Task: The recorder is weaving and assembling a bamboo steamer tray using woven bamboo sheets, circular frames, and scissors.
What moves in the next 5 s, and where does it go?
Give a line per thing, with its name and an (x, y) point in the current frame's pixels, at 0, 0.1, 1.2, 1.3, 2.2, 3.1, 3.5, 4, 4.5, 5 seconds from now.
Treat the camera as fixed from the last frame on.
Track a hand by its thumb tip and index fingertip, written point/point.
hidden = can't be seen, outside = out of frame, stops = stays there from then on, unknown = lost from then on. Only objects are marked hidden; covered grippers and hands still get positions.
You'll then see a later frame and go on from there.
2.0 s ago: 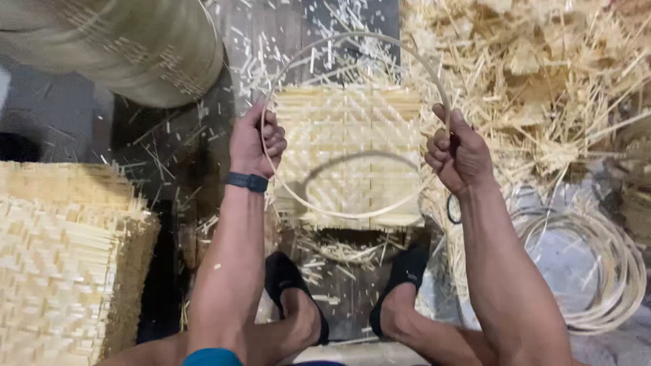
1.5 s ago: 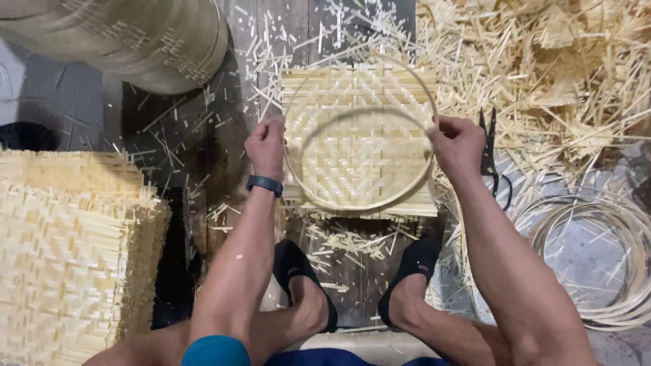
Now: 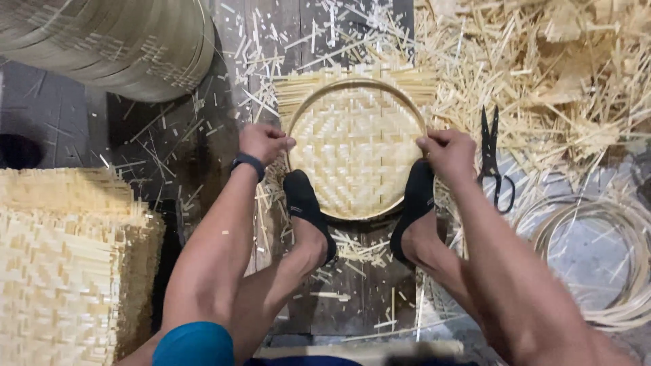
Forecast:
thin bamboo hoop: (357, 149) (361, 148) (356, 153) (360, 154) (343, 146) (357, 162) (356, 168) (360, 160) (365, 161) (364, 164)
woven bamboo sheet: (357, 145) (360, 143) (357, 146) (361, 150) (345, 146) (358, 163) (355, 169) (360, 160) (365, 161) (364, 164)
black scissors: (489, 163) (489, 163) (489, 163) (489, 163) (489, 163) (489, 163) (479, 156) (473, 179) (447, 145) (434, 142)
left hand: (291, 142)/(282, 136) (328, 104)/(319, 83) (332, 78)/(332, 87) (320, 77)/(319, 81) (266, 125)/(284, 131) (308, 150)/(290, 160) (345, 134)/(294, 148) (403, 159)/(368, 122) (405, 169)/(378, 122) (399, 184)/(391, 130)
right hand: (423, 139)/(430, 133) (363, 180)/(376, 151) (402, 98)/(400, 109) (406, 97)/(403, 119) (417, 127)/(403, 143) (406, 159)/(412, 164) (460, 184)/(493, 181) (458, 199)/(475, 209) (456, 165)/(474, 174) (450, 170)/(467, 167)

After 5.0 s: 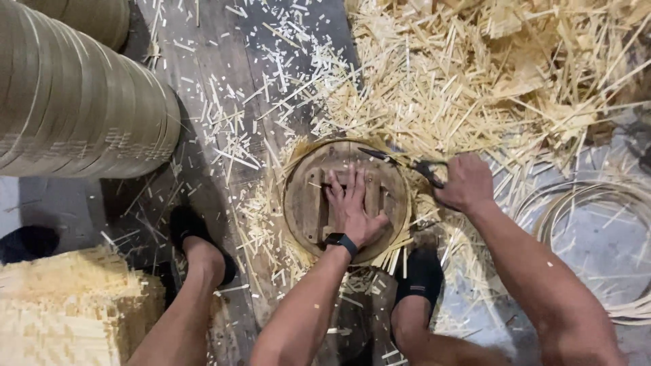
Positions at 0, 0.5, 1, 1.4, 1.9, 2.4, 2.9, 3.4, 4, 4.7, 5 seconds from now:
thin bamboo hoop: (346, 201) (351, 200) (347, 200) (347, 203) (341, 201) (339, 201) (337, 202) stops
woven bamboo sheet: (346, 201) (351, 200) (347, 200) (347, 201) (341, 201) (339, 201) (337, 202) stops
round wooden mold: (346, 201) (351, 200) (347, 200) (347, 203) (341, 201) (339, 201) (337, 202) stops
black scissors: (412, 165) (415, 169) (429, 167) (427, 162) (417, 161) (410, 156) (415, 158) (411, 156) (384, 165) (405, 161) (378, 152)
left hand: (385, 215)/(362, 165) (382, 223)/(373, 172) (382, 224)/(372, 172) (379, 227)/(360, 177) (385, 203)/(342, 176) (378, 223)/(346, 184) (362, 242)/(349, 192) (352, 224)/(336, 180) (373, 204)/(322, 173) (367, 232)/(343, 175) (365, 236)/(346, 176)
right hand: (441, 187)/(459, 180) (432, 191)/(457, 185) (445, 181)/(472, 186) (452, 172)/(470, 182) (436, 183)/(450, 177) (437, 166)/(454, 170) (440, 164)/(462, 168) (436, 167)/(456, 169) (408, 186)/(425, 163) (430, 173)/(444, 171) (405, 173)/(424, 159)

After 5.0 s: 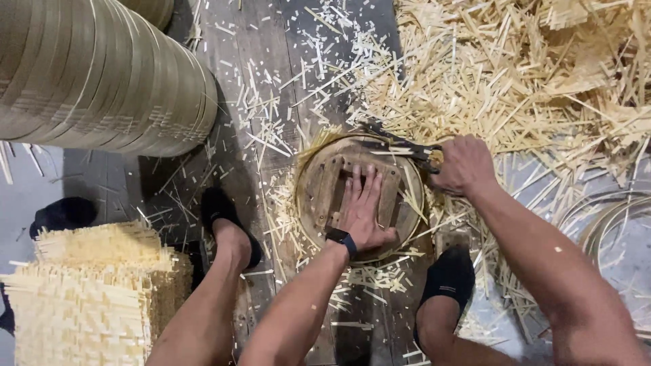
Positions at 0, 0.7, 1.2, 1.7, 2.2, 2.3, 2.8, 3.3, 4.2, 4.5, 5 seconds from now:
thin bamboo hoop: (360, 196) (355, 196) (357, 195) (359, 196) (353, 200) (352, 201) (357, 207) (350, 198) (362, 207) (364, 209) (367, 217)
woven bamboo sheet: (360, 196) (355, 196) (357, 195) (359, 196) (353, 200) (352, 201) (357, 207) (350, 198) (362, 207) (364, 209) (367, 217)
round wooden mold: (360, 196) (355, 196) (357, 195) (359, 196) (353, 200) (352, 201) (357, 207) (350, 198) (362, 207) (364, 208) (367, 218)
black scissors: (412, 150) (435, 155) (432, 156) (438, 156) (440, 144) (454, 141) (414, 150) (470, 184) (434, 156) (414, 153) (489, 151)
left hand: (391, 233)/(378, 171) (395, 224)/(367, 174) (399, 220)/(368, 181) (389, 236)/(374, 188) (365, 252)/(372, 201) (362, 260)/(371, 206) (352, 249)/(375, 220) (393, 219)/(376, 191) (402, 210)/(373, 192) (403, 211)/(374, 192) (394, 153)/(390, 151)
right hand: (436, 175)/(457, 161) (465, 164)/(480, 167) (461, 171)/(476, 176) (464, 167)/(483, 178) (459, 167)/(483, 169) (470, 168)/(492, 170) (449, 164)/(460, 159) (472, 206)/(495, 204) (451, 170)/(477, 166) (443, 169)/(456, 169) (440, 209)/(442, 211)

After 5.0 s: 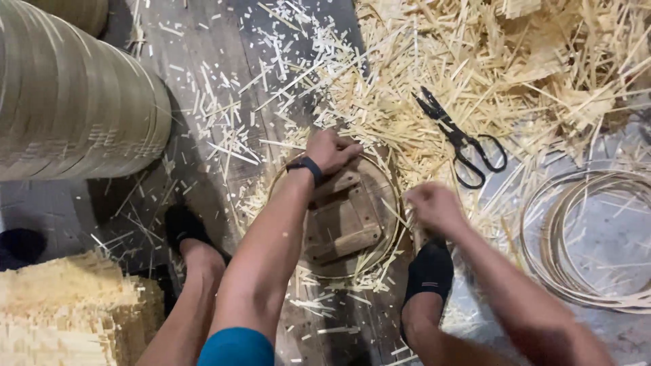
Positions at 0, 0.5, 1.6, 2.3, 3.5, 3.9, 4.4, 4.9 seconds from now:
thin bamboo hoop: (337, 211) (332, 212) (327, 175) (307, 163) (314, 177) (328, 114) outside outside
woven bamboo sheet: (337, 211) (332, 212) (326, 175) (307, 163) (316, 177) (329, 117) outside outside
round wooden mold: (337, 213) (332, 214) (325, 176) (312, 164) (319, 198) stops
left hand: (358, 144)/(354, 142) (331, 137)/(317, 137) (290, 228)/(287, 229) (291, 220)/(273, 203) (288, 159)/(283, 149) (301, 207)/(317, 191) outside outside
right hand: (408, 197)/(411, 198) (391, 208)/(395, 212) (387, 200)/(388, 197) (315, 217)/(326, 185) (397, 238)/(394, 237) (397, 235)/(403, 241) (398, 236)/(408, 239) (401, 236)/(409, 237)

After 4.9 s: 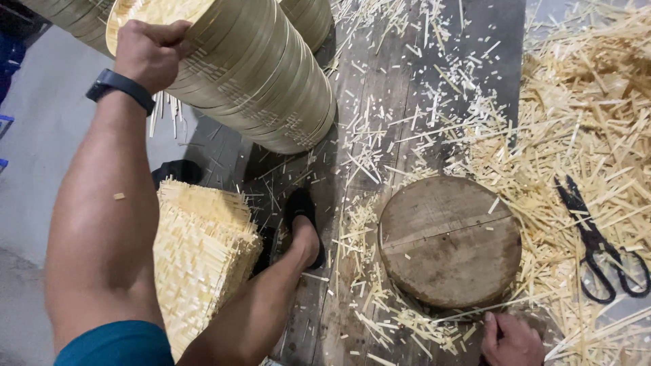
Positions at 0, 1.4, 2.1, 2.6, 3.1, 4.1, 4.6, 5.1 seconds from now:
woven bamboo sheet: (163, 10) (155, 23) hidden hidden hidden hidden hidden hidden
woven bamboo sheet: (185, 285) (185, 285) (191, 259) (173, 246) (316, 193) (451, 237) (455, 240) (441, 236)
left hand: (183, 44)/(186, 23) (230, 274)/(193, 242) (228, 288)/(197, 268) (165, 271)/(165, 273) (336, 272)/(336, 263) (389, 228)/(374, 219) (406, 246)/(402, 240) (388, 229)/(374, 228)
right hand: (488, 316)/(494, 321) (477, 304)/(482, 313) (477, 306)/(481, 312) (476, 302)/(479, 306) (502, 291)/(493, 289) (439, 269)/(449, 241) (437, 275)/(445, 244) outside

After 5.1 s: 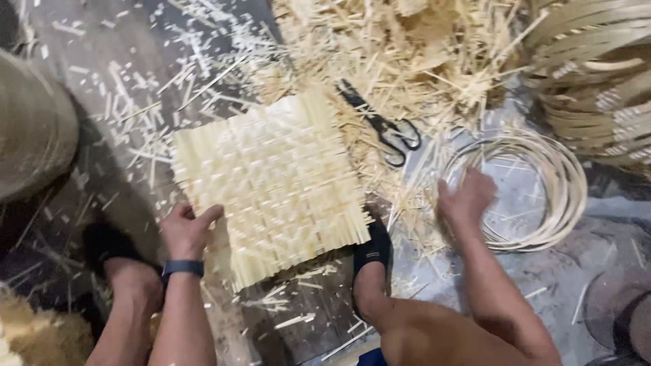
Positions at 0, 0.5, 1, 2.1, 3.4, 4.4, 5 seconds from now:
woven bamboo sheet: (270, 186) (267, 186) (272, 187) (272, 187) (272, 187) (267, 175) (282, 192)
thin bamboo hoop: hidden (520, 189) (317, 174) (282, 178) (275, 184) (280, 182) (282, 193)
left hand: (220, 209)/(205, 217) (214, 206)/(186, 206) (159, 137)/(211, 140) (150, 138)/(171, 152) (210, 210)/(203, 204) (250, 127)/(246, 117) (250, 125)/(249, 138)
right hand: (440, 182)/(466, 169) (480, 226)/(479, 219) (446, 188)/(416, 175) (358, 107)/(339, 90) (330, 156)/(336, 148) (266, 265)/(250, 229) (269, 121)/(285, 136)

